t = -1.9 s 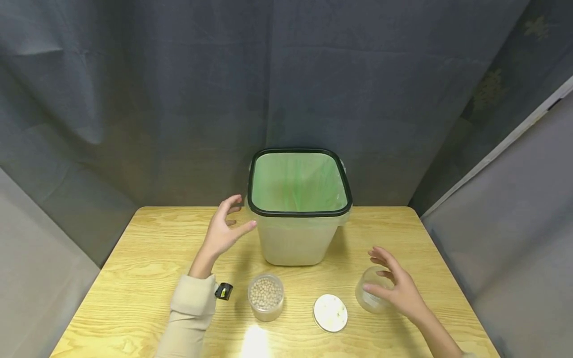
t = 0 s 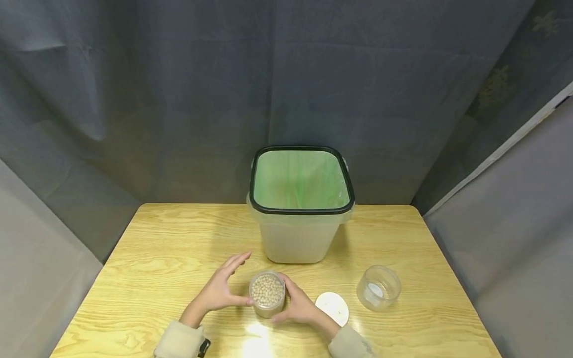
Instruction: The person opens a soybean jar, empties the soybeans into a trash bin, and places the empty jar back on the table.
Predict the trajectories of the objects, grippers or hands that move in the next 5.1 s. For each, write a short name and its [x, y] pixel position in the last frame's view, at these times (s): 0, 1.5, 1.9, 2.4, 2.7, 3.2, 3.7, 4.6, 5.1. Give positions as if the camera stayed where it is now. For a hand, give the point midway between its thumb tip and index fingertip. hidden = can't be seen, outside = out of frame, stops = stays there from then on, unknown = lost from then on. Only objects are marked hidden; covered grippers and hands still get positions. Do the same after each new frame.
clear plastic jar of soybeans: [268, 296] [285, 285] [286, 283] [287, 281] [287, 279] [286, 275] [289, 273] stops
translucent round plastic lid: [267, 289] [277, 281] [278, 278] [279, 276] [279, 275] [279, 271] [282, 269] stops
left hand: [261, 273] [278, 274] [283, 273] [289, 271] [288, 270] [286, 262] [289, 262] [295, 263] [295, 260]
right hand: [281, 291] [292, 284] [294, 281] [293, 280] [293, 279] [292, 275] [296, 271] [298, 271] [299, 267]

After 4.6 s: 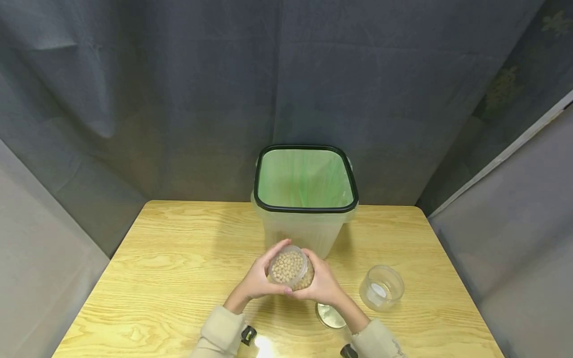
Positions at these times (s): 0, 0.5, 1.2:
clear plastic jar of soybeans: [295, 271] [295, 267] [306, 259]
translucent round plastic lid: [288, 266] [287, 263] [296, 254]
left hand: [298, 261] [298, 258] [307, 251]
right hand: [300, 269] [302, 265] [312, 258]

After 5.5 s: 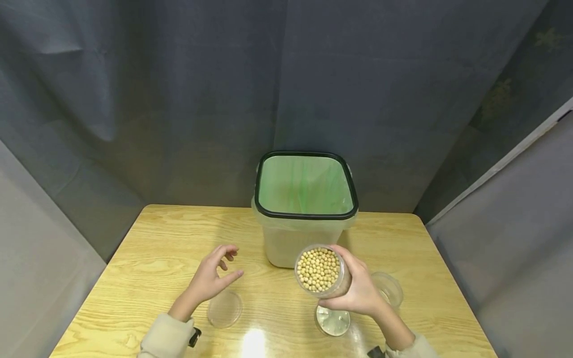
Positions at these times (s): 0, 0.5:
left hand: [251, 258] [258, 232]

